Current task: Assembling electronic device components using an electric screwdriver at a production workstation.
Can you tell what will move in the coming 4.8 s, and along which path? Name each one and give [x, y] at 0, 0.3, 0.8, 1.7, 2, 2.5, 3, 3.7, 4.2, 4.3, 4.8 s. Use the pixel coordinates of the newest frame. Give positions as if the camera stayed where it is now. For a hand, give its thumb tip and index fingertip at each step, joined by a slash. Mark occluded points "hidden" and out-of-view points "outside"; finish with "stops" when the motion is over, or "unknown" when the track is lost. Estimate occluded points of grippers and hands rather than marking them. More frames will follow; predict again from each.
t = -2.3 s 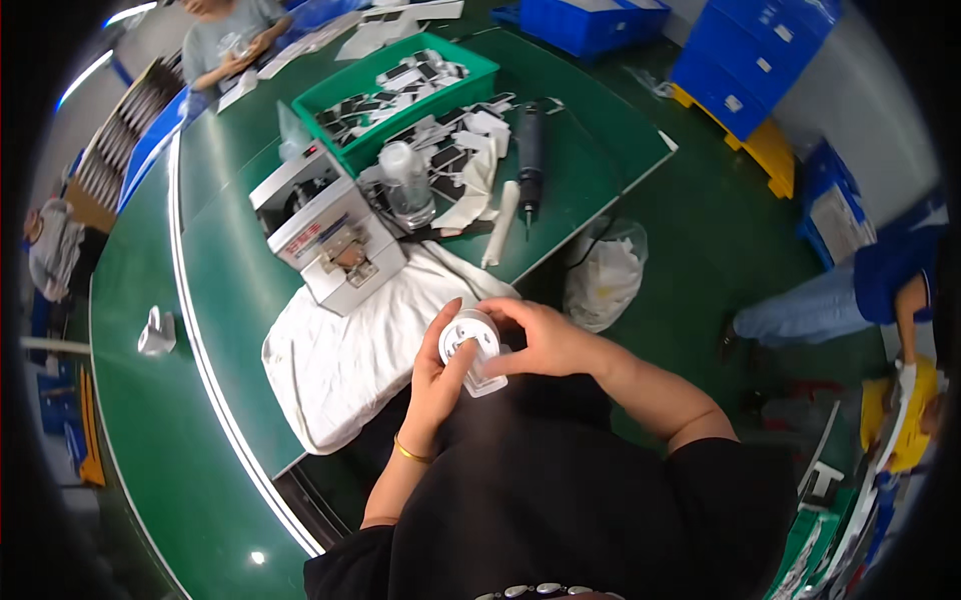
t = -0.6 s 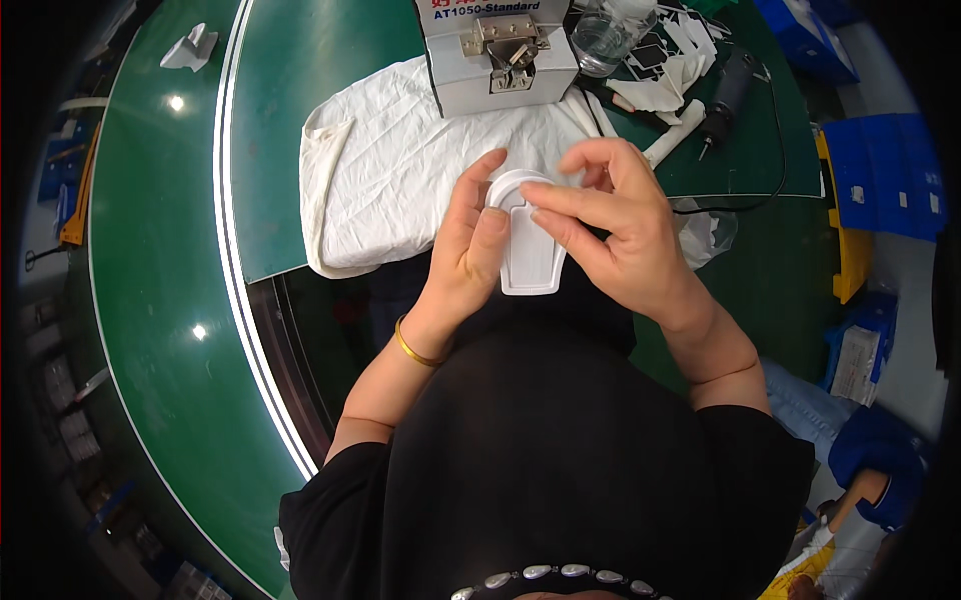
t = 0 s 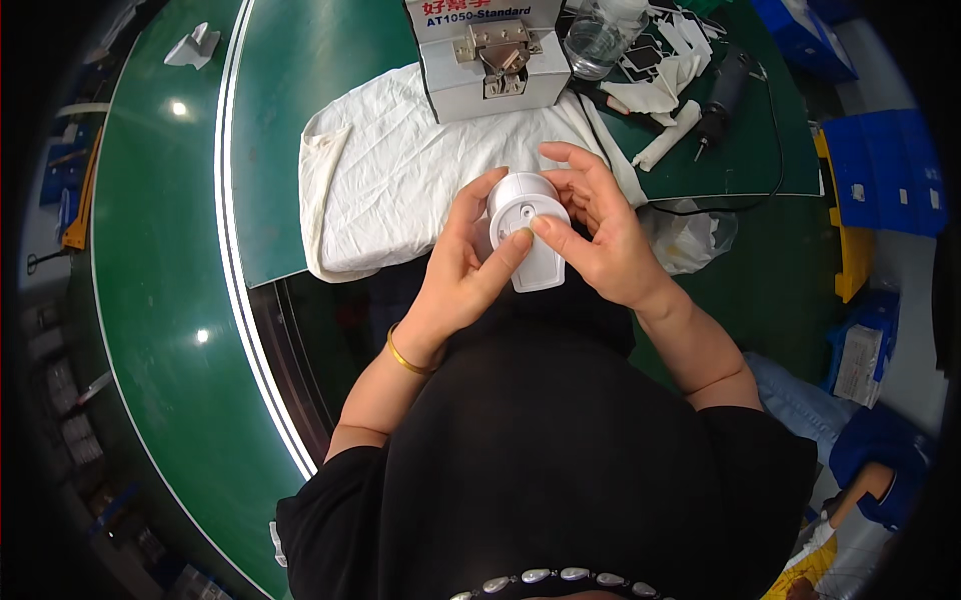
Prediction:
white plastic device housing: [529, 229] [529, 226] [512, 213] [513, 208] [516, 208] [518, 208] [520, 207] [519, 211] [519, 203] [518, 200] [475, 206]
dark electric screwdriver: [722, 96] [722, 96] [729, 84] outside outside [669, 7] [662, 58] [647, 62] [688, 27] [727, 32] [712, 95]
left hand: [531, 240]/[508, 172] [545, 268]/[495, 168] [528, 259]/[500, 172] [532, 257]/[535, 197] [534, 259]/[539, 199] [533, 255]/[538, 196] [536, 256]/[538, 196] [536, 256]/[539, 197] [533, 250]/[536, 189] [533, 249]/[537, 187] [452, 241]/[471, 211]
right hand: [540, 226]/[545, 151] [547, 209]/[549, 144] [705, 82]/[744, 80] outside outside [544, 11]/outside [511, 88]/[541, 8] [509, 84]/[528, 13] [615, 20]/outside outside [702, 75]/[703, 72]

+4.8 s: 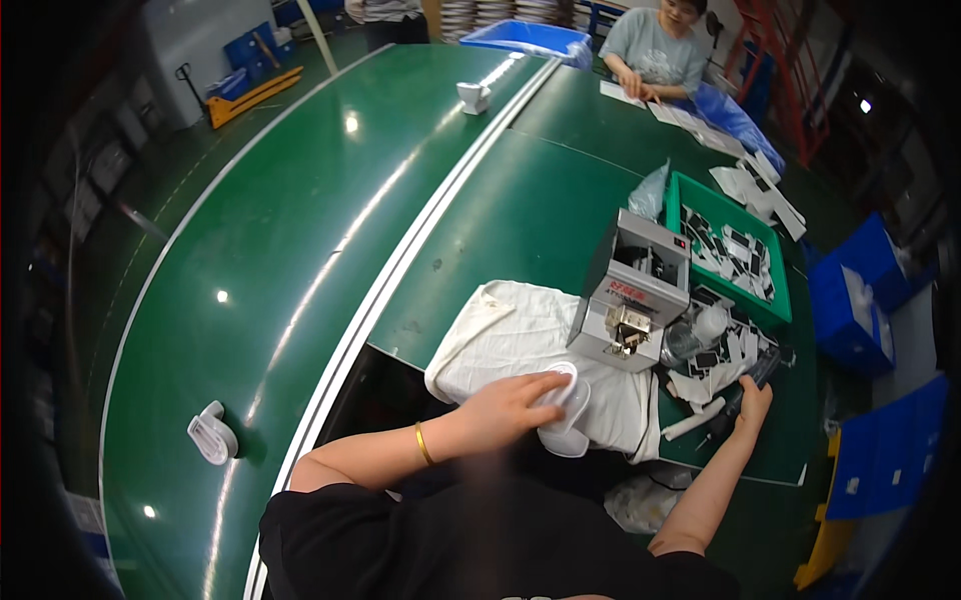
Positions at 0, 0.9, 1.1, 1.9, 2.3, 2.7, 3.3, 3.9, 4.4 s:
white plastic device housing: [563, 408] [390, 197] stops
white plastic device housing: [212, 433] [212, 433] [212, 433] [627, 418] [582, 460] [564, 449] [570, 428] [569, 437] [569, 429]
left hand: [532, 419]/[559, 409] [334, 314]/[297, 281] [241, 382]/[203, 364] [585, 429]/[589, 363] [570, 477]/[600, 393] [575, 459]/[583, 371] [568, 463]/[580, 389] [567, 465]/[583, 402] [557, 458]/[573, 394]
right hand: [744, 378]/[747, 375] [668, 364]/[681, 341] [617, 364]/[622, 340] [636, 412]/[657, 364] [595, 420]/[586, 390] [689, 377]/[678, 377] [692, 374]/[711, 358] [696, 367]/[707, 360] [724, 359]/[733, 341]

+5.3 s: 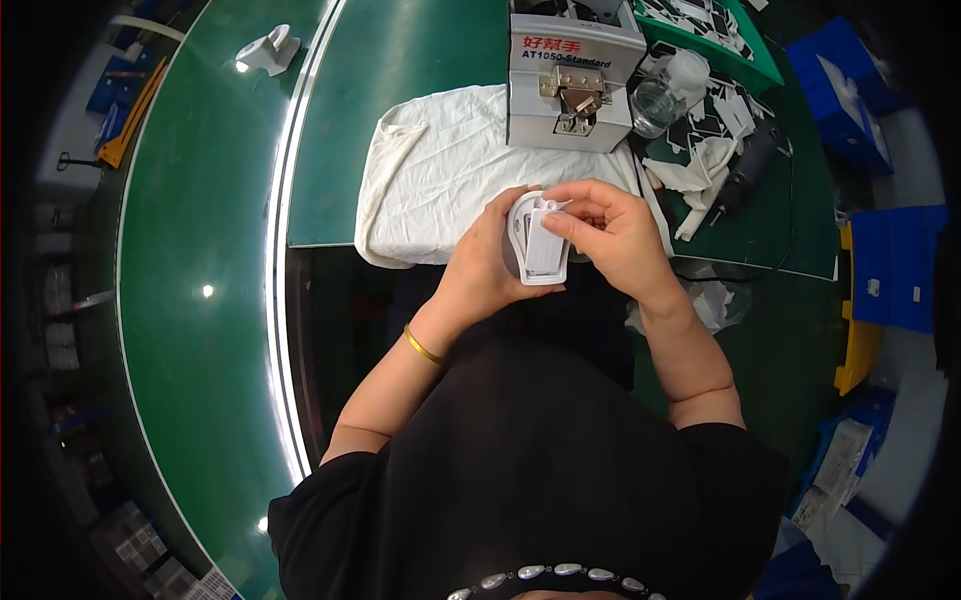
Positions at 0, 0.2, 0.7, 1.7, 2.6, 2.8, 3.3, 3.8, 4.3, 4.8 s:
white plastic device housing: [536, 238] [537, 235] [544, 249] [524, 256] [568, 259] [561, 246] [556, 231] [554, 237] [548, 230] [543, 226]
dark electric screwdriver: [746, 169] [746, 169] [746, 169] [746, 169] [746, 169] [746, 169] [743, 156] [792, 183] [749, 20] outside
small white cover plate: [547, 240] [546, 241] [546, 256] [523, 274] [566, 268] [561, 253] [556, 239] [554, 245] [552, 243] [545, 240]
left hand: [556, 288]/[526, 190] [556, 283]/[526, 187] [554, 298]/[524, 190] [518, 265]/[523, 205] [579, 309]/[566, 186] [582, 301]/[570, 185] [571, 280]/[568, 197] [564, 279]/[561, 205] [556, 280]/[570, 220] [555, 275]/[564, 216]
right hand: [550, 224]/[544, 201] [548, 226]/[543, 204] [554, 234]/[547, 190] [536, 264]/[529, 206] [587, 247]/[574, 192] [712, 183]/[723, 152] [728, 154]/[764, 157] [789, 186]/[787, 148] [671, 43]/outside outside

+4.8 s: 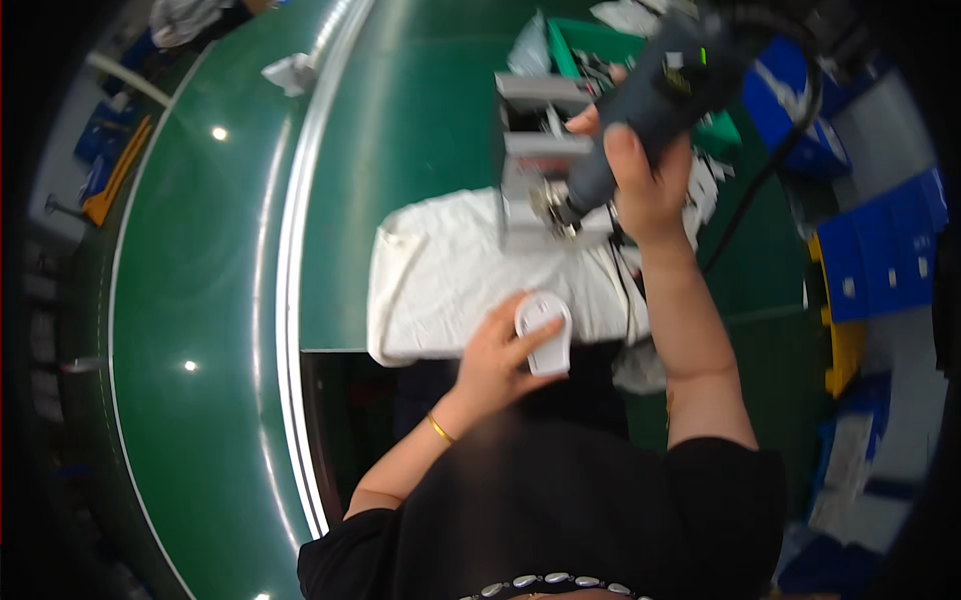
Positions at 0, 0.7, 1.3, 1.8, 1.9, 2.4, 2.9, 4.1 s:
white plastic device housing: [544, 331] [550, 332] [552, 331] [553, 334] [553, 333] [553, 333] [552, 333] [369, 246]
dark electric screwdriver: [653, 108] [640, 99] [635, 257] [636, 263] [636, 262] [609, 268] [575, 274] [718, 237]
right hand: [607, 140]/[614, 85] [594, 139]/[610, 98] [593, 256]/[612, 177] [596, 263]/[611, 187] [595, 262]/[611, 186] [578, 265]/[599, 203] [576, 268]/[595, 207] [704, 205]/[710, 203]

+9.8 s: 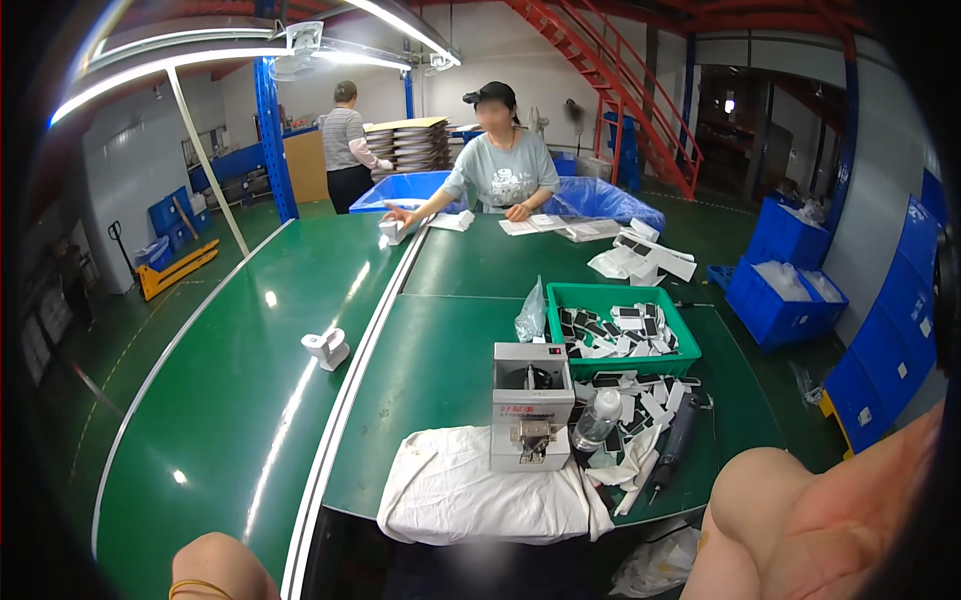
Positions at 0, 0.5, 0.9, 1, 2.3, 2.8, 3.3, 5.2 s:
right hand: outside/[816, 586] outside/[806, 574] [824, 545]/[828, 526] [830, 540]/[832, 522] [485, 547]/[490, 540] [482, 555]/[488, 548] [484, 557]/[491, 551] [481, 554]/[482, 542]

